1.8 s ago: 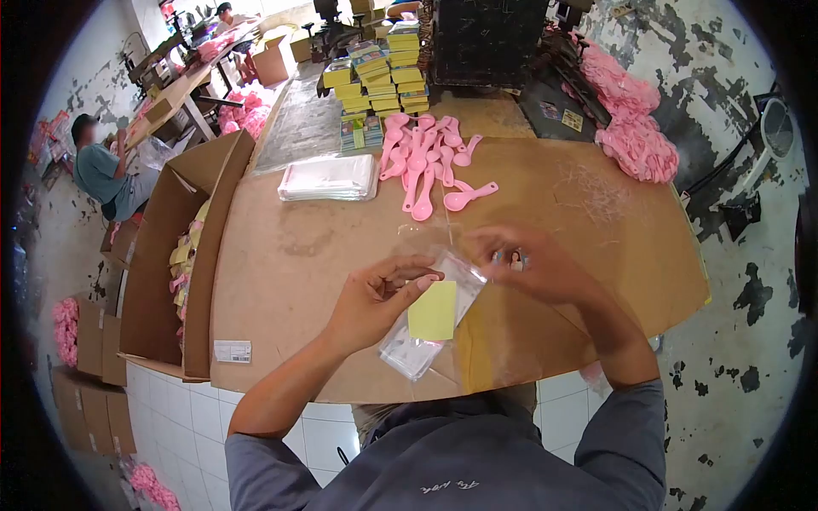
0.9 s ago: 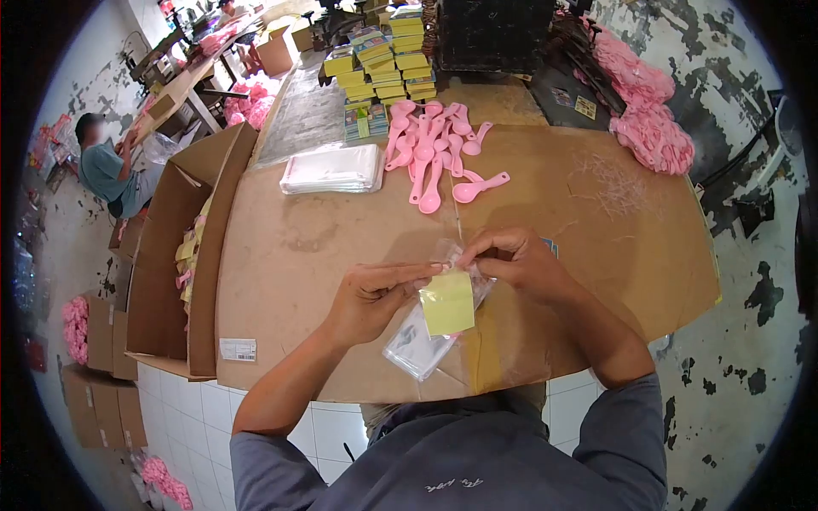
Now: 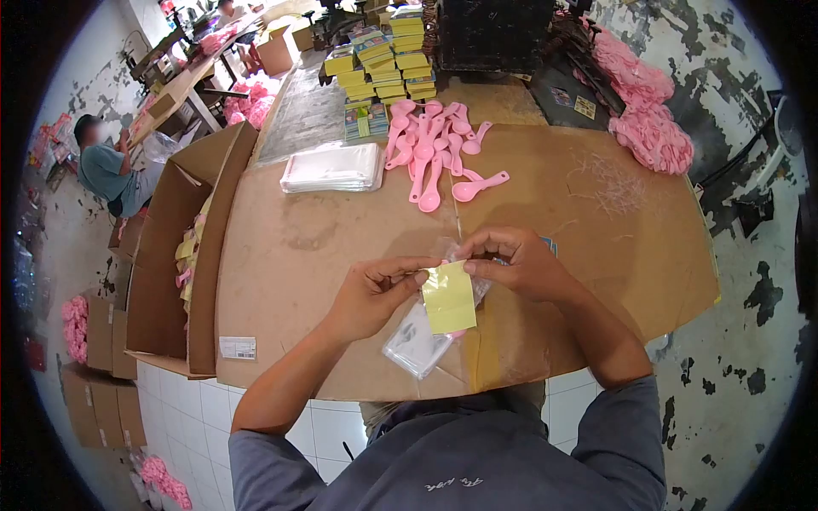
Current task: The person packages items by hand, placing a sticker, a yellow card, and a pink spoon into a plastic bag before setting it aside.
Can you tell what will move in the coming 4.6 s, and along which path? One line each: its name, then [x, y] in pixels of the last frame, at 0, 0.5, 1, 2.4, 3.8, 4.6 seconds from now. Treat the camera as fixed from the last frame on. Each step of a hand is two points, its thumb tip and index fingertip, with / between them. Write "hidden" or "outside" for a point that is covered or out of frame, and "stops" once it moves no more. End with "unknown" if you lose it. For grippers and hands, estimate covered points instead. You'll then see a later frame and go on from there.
clear bag packed with yellow card and pink spoon: [449, 296] [435, 271] hidden hidden hidden hidden
clear plastic bag: [417, 345] [417, 345] [417, 345] [441, 291] [416, 284] [409, 313]
blue picture card with yellow back: [548, 245] [534, 249] [523, 252] [451, 292] [414, 290] [418, 324]
pink plastic spoon: [477, 187] [477, 187] [477, 187] [477, 187] [455, 250] [409, 317]
left hand: [423, 277]/[438, 264] [419, 289]/[424, 266] [416, 267]/[407, 258] [441, 297]/[438, 248] [420, 271]/[422, 246] [421, 285]/[439, 265]
right hand: [468, 273]/[458, 251] [477, 268]/[463, 242] [535, 259]/[532, 233] [473, 275]/[451, 263] [487, 244]/[473, 235] [447, 296]/[426, 280]

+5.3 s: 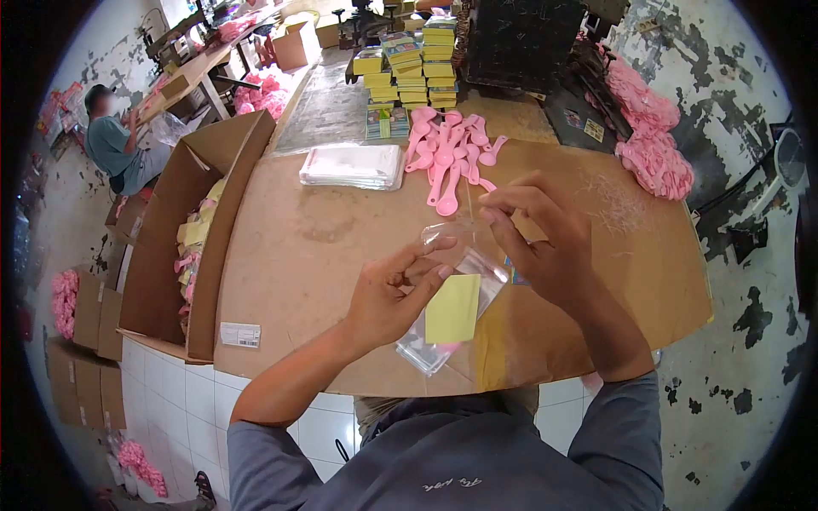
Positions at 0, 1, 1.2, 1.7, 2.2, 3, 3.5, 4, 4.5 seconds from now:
clear plastic bag: [451, 291] [441, 272] [441, 266] [447, 272] [450, 274] [447, 267] [246, 150] hidden hidden
blue picture card with yellow back: [452, 308] [442, 284] [444, 282] [447, 275] [450, 278] [447, 267] [241, 153] hidden hidden
pink plastic spoon: [446, 345] [446, 318] [449, 312] [451, 311] [453, 309] [453, 303] [276, 135] hidden hidden
clear plastic bag: [426, 351] [426, 351] [426, 351] [426, 351] [426, 351] [426, 351] [426, 351] [452, 307] [452, 300]
blue picture card with yellow back: [516, 272] [516, 272] [516, 272] [516, 272] [516, 272] [516, 272] [516, 272] [531, 255] [534, 242]
left hand: [443, 277]/[447, 244] [428, 248]/[432, 223] [429, 247]/[429, 223] [427, 249]/[433, 233] [423, 252]/[433, 241] [420, 247]/[429, 234] [232, 189]/[248, 166] [450, 290]/[443, 268] [442, 276]/[438, 267]
right hand: [489, 218]/[492, 204] [636, 195]/[634, 176] [601, 193]/[599, 173] [465, 257]/[455, 240] [473, 249]/[465, 242] [469, 273]/[459, 248] [528, 231]/[520, 211] [542, 265]/[535, 242] [542, 258]/[539, 238]

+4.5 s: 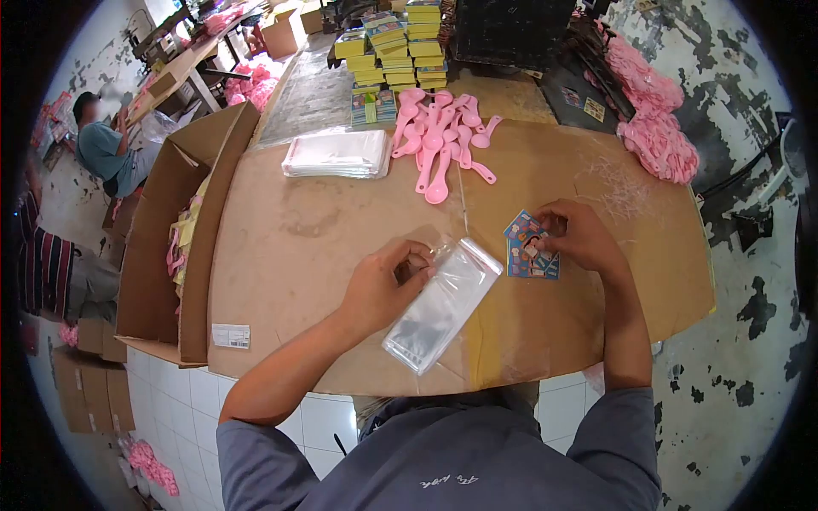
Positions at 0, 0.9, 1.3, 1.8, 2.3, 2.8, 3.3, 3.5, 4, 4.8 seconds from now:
clear plastic bag: [437, 303] [411, 259] [430, 293] [429, 285] [422, 275] [417, 268] [420, 273] [421, 277] [422, 290] [434, 291]
blue picture card with yellow back: [529, 236] [489, 275] [481, 231] [454, 247] [419, 287] [413, 276] [418, 280] [420, 283] [418, 302] [441, 293]
pink plastic spoon: hidden hidden hidden hidden hidden [490, 158] [469, 232] [467, 238] [455, 252] [435, 304]
left hand: [431, 271]/[427, 260] [403, 247]/[415, 238] [426, 259]/[433, 260] [434, 267]/[439, 261] [425, 255]/[428, 248] [414, 244]/[419, 237] [423, 255]/[430, 244] [428, 262]/[433, 250] [433, 264]/[439, 252] [429, 294]/[440, 237]
right hand: [540, 248]/[537, 225] [493, 279]/[484, 266] [492, 226]/[485, 205] [483, 233]/[475, 209] [471, 250]/[461, 240] [510, 151]/[507, 139] [499, 209]/[492, 211] [494, 215]/[485, 214] [475, 224]/[460, 210] [475, 248]/[469, 234]

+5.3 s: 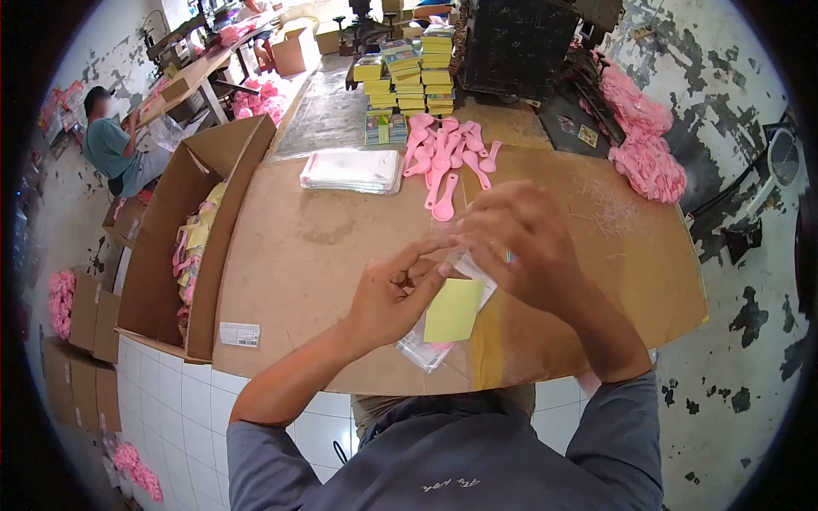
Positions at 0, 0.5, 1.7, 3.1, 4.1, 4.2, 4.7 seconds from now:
clear plastic bag: [454, 296] [444, 310] [450, 311] [458, 282] [458, 277] [453, 271] [215, 169]
blue picture card with yellow back: [454, 310] [444, 318] [448, 320] [458, 282] [457, 276] [452, 271] [210, 175]
pink plastic spoon: [441, 345] [427, 349] [433, 354] [456, 313] [458, 309] [455, 304] [231, 151]
left hand: [444, 273]/[451, 242] [447, 288]/[450, 249] [447, 287]/[447, 244] [437, 261]/[443, 251] [428, 258]/[438, 246] [425, 253]/[434, 239] [237, 195]/[264, 171]
right hand: [477, 238]/[472, 222] [464, 264]/[469, 244] [468, 257]/[468, 242] [474, 258]/[466, 248] [475, 273]/[465, 246] [473, 280]/[462, 254] [541, 241]/[538, 220]

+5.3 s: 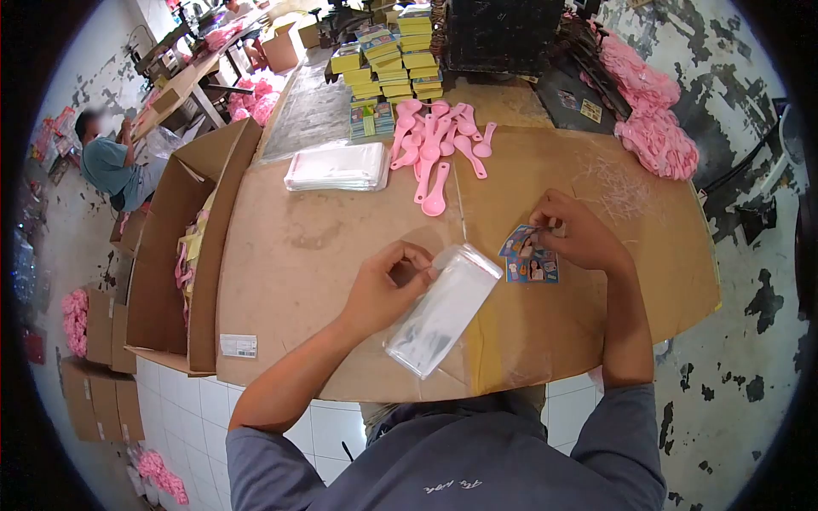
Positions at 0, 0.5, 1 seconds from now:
clear plastic bag: [437, 308] [417, 282] [408, 275]
blue picture card with yellow back: [525, 244] [488, 216] [466, 298]
left hand: [432, 276]/[425, 269] [423, 263]/[428, 256] [398, 248]/[408, 242]
right hand: [538, 241]/[536, 227] [516, 224]/[510, 201] [479, 291]/[466, 279]

